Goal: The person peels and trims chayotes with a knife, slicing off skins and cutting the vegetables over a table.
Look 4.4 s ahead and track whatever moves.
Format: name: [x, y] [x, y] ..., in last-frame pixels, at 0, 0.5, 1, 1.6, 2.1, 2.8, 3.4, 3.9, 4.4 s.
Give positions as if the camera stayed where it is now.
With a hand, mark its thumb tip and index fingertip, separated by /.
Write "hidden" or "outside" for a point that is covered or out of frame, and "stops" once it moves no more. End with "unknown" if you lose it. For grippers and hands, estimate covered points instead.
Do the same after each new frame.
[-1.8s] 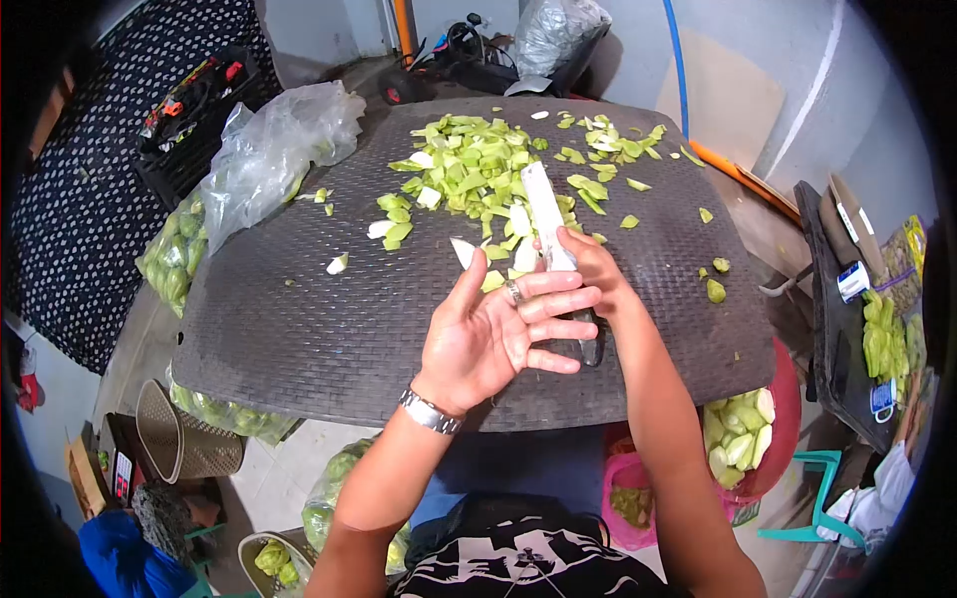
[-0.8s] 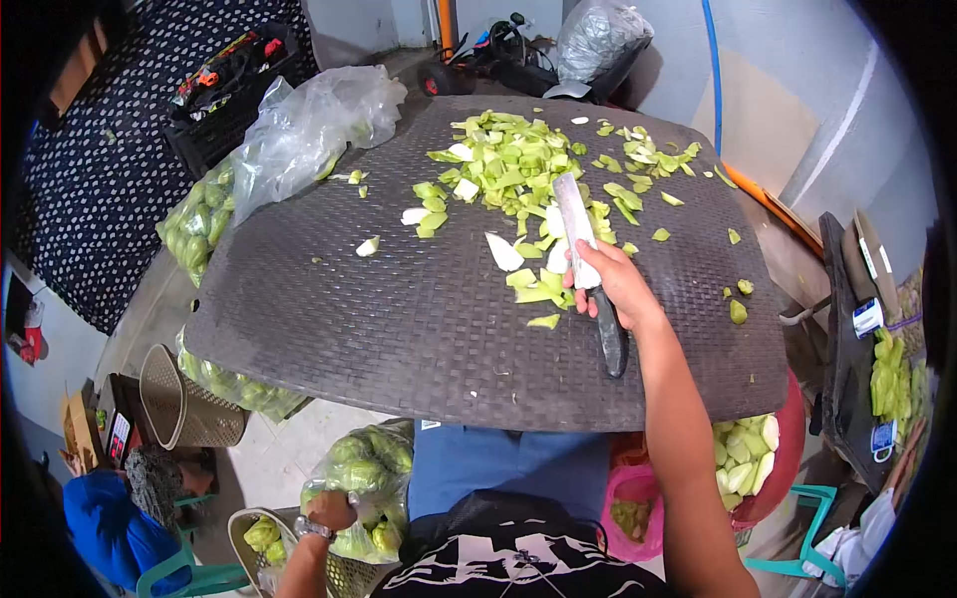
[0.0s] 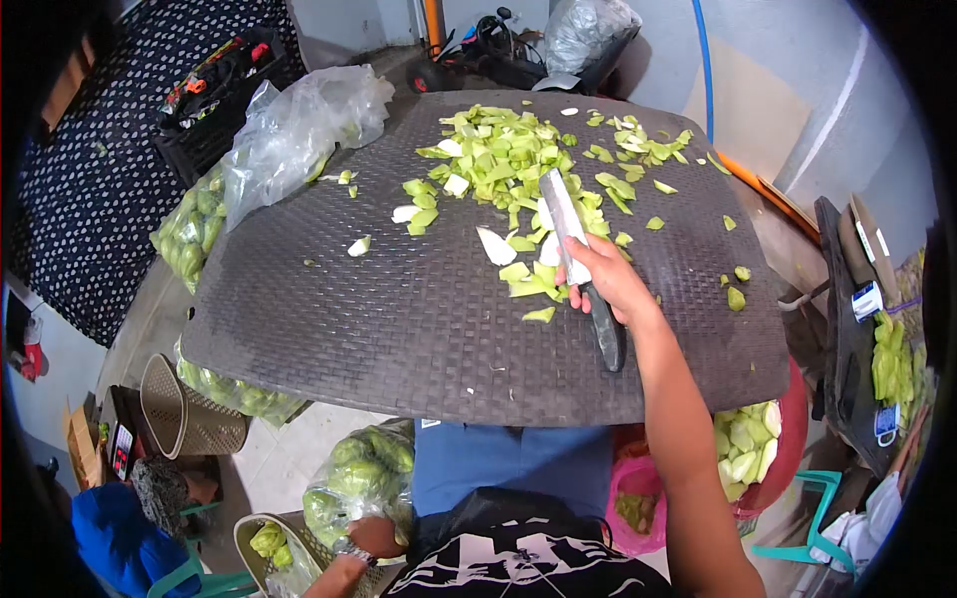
kitchen knife with black handle: [579, 269] [579, 269] [578, 270] [578, 269] [594, 257] [600, 193] [560, 237] [560, 232] [594, 220]
green chayote: hidden hidden hidden hidden [349, 518] [518, 226] [536, 221] [534, 231] [539, 232]
left hand: [403, 543]/[385, 533] [409, 540]/[385, 529] [413, 541]/[384, 535] [402, 535]/[393, 534] [335, 523]/[325, 497] [469, 206]/[544, 214] [541, 270]/[529, 208] [543, 264]/[527, 200] [529, 262]/[538, 201]
right hand: [567, 241]/[561, 257] [567, 240]/[560, 255] [566, 243]/[557, 256] [567, 241]/[559, 255] [591, 223]/[572, 238] [578, 198]/[572, 209] [541, 261]/[572, 183] [543, 251]/[569, 194] [577, 195]/[571, 217]

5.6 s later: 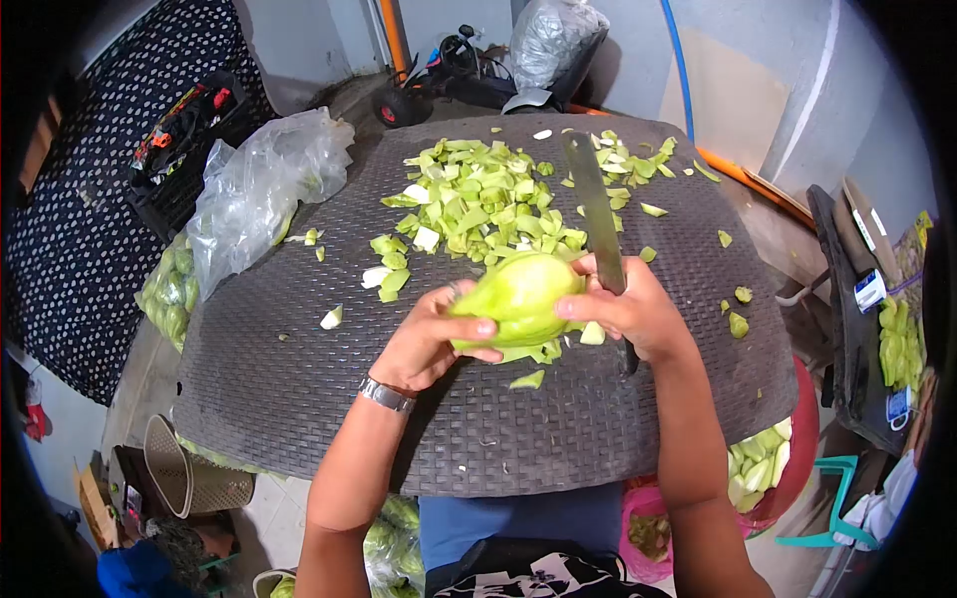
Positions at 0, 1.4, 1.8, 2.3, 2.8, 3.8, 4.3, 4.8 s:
kitchen knife with black handle: [606, 254] [541, 319] [552, 284] [557, 260] [522, 337] [580, 289] [553, 256] [508, 343]
green chayote: [519, 299] [516, 309] [554, 365] [506, 329] [494, 306] [471, 292] [494, 322] [487, 303]
left hand: [496, 325]/[506, 291] [534, 371]/[514, 282] [545, 413]/[555, 322] [512, 338]/[519, 296] [528, 347]/[479, 274] [439, 270]/[487, 254] [519, 335]/[501, 279] [518, 328]/[468, 273]
right hand: [555, 306]/[567, 298] [519, 355]/[538, 254] [542, 304]/[552, 260] [560, 269]/[591, 253] [505, 373]/[531, 248] [563, 266]/[567, 278] [554, 266]/[578, 249] [480, 384]/[510, 265]

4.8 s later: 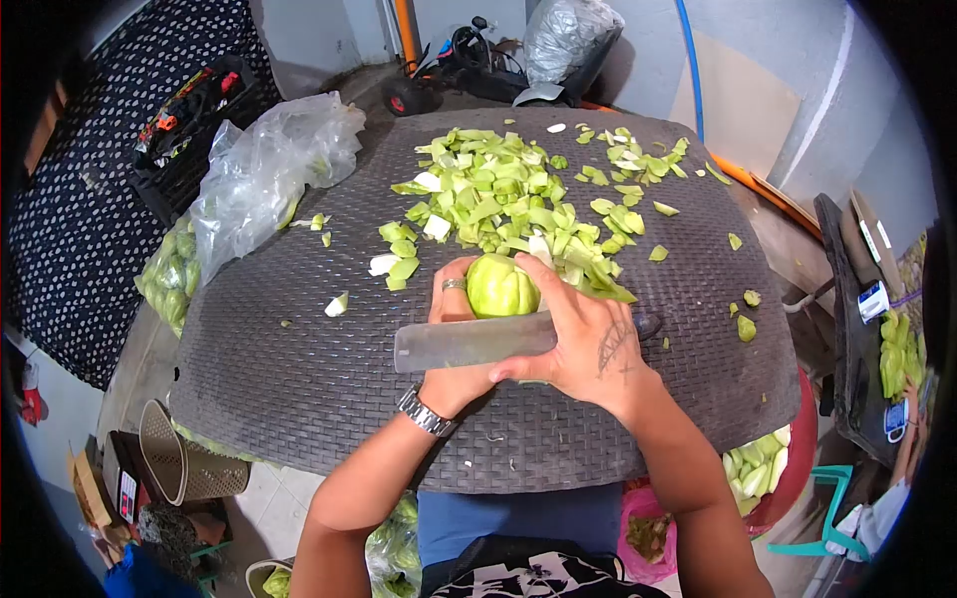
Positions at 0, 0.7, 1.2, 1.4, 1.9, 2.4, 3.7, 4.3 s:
kitchen knife with black handle: [523, 336] [518, 304] [532, 300] [521, 296] [575, 273] [596, 268] [518, 339] [514, 341]
green chayote: [501, 295] [524, 312] [526, 309] [532, 314] [479, 299] [487, 260] [490, 287] [492, 290]
left hand: [532, 321]/[483, 263] [549, 347]/[513, 282] [547, 346]/[527, 295] [553, 343]/[526, 286] [470, 263]/[502, 262] [423, 247]/[486, 242] [458, 259]/[507, 259] [465, 261]/[513, 259]
right hand: [493, 378]/[528, 256] [505, 336]/[540, 279] [520, 319]/[552, 278] [511, 315]/[541, 278] [589, 258]/[608, 257] [562, 301]/[562, 304] [494, 375]/[559, 325] [488, 377]/[557, 329]

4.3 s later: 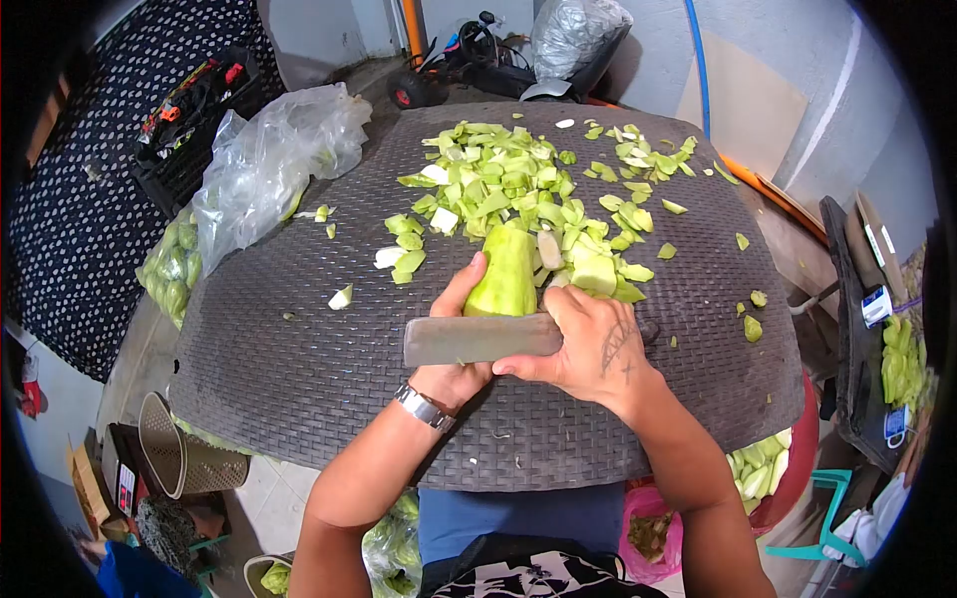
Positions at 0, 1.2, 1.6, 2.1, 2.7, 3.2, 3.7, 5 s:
kitchen knife with black handle: [523, 336] [581, 283] [592, 278] [585, 278] [574, 274] [518, 341] [513, 347] [538, 326]
green chayote: [502, 284] [511, 305] [509, 306] [516, 313] [477, 280] [496, 283] [486, 287] [504, 293]
left hand: [475, 254]/[524, 254] [485, 271]/[529, 272] [485, 270]/[532, 275] [495, 277]/[542, 286] [435, 249]/[489, 244] [459, 251]/[513, 247] [458, 247]/[508, 242] [465, 254]/[521, 255]
right hand: [496, 373]/[567, 325] [548, 313]/[606, 283] [558, 303]/[614, 285] [558, 297]/[612, 282] [549, 299]/[595, 298] [488, 380]/[553, 323] [481, 384]/[544, 323] [513, 358]/[570, 308]

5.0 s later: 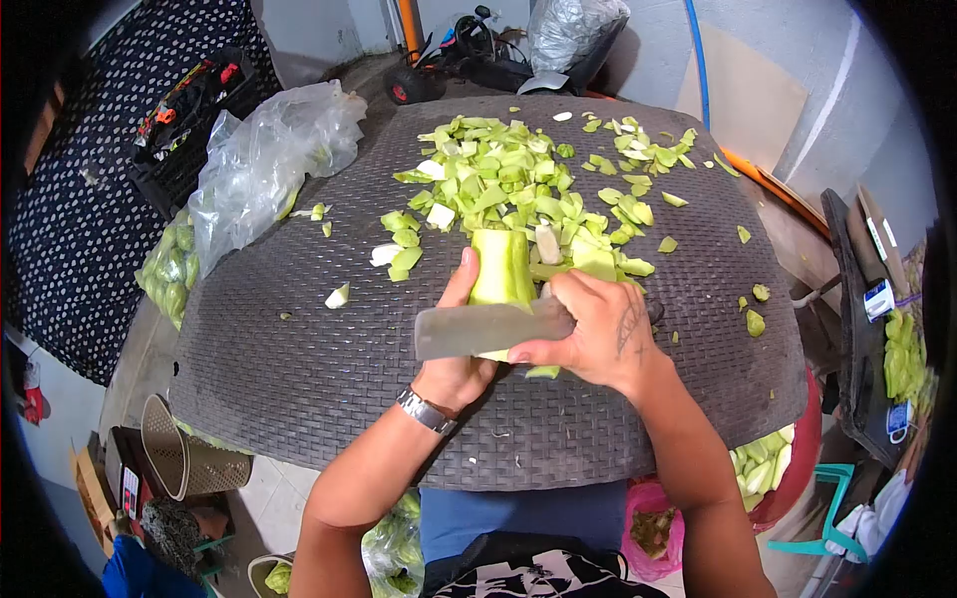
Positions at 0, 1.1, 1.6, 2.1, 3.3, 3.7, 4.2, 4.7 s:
kitchen knife with black handle: [535, 323] [592, 266] [615, 251] [609, 277] [507, 351] [511, 352] [532, 321] [520, 334]
green chayote: [501, 290] [497, 299] [514, 311] [491, 285] [483, 293] [485, 294] [504, 293] [493, 283]
left hand: [460, 251]/[518, 251] [459, 247]/[526, 256] [484, 260]/[543, 275] [457, 244]/[496, 245] [456, 247]/[517, 242] [464, 248]/[522, 243] [469, 252]/[522, 251] [456, 250]/[509, 243]
right hand: [511, 356]/[569, 304] [570, 293]/[628, 274] [589, 261]/[637, 278] [617, 227]/[610, 316] [500, 390]/[503, 276] [498, 383]/[500, 269] [514, 360]/[529, 239] [506, 374]/[532, 243]

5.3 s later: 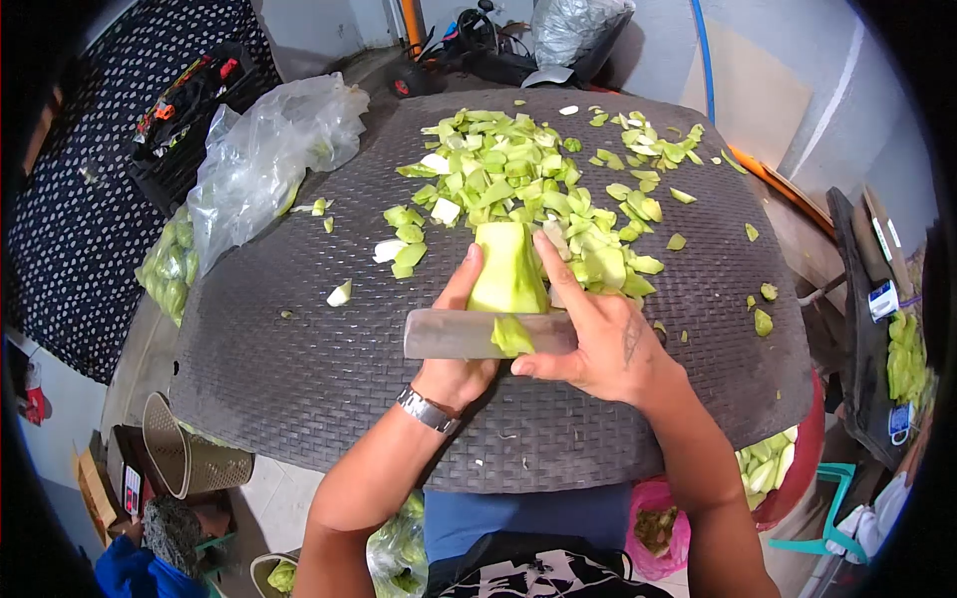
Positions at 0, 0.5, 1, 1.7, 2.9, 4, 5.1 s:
kitchen knife with black handle: [529, 335] [589, 269] [576, 289] [535, 327] [532, 341] [579, 300] [572, 289]
green chayote: [505, 283] [520, 313] [517, 309] [498, 281] [511, 293] [522, 321] [503, 299]
left hand: [469, 247]/[521, 243] [475, 252]/[530, 254] [471, 262]/[524, 256] [469, 252]/[510, 248] [482, 253]/[533, 252] [492, 258]/[540, 267] [474, 258]/[517, 253]
right hand: [520, 363]/[551, 230] [564, 304]/[608, 201] [559, 317]/[598, 207] [518, 357]/[565, 248] [516, 375]/[549, 251] [569, 324]/[605, 214] [555, 322]/[596, 230]

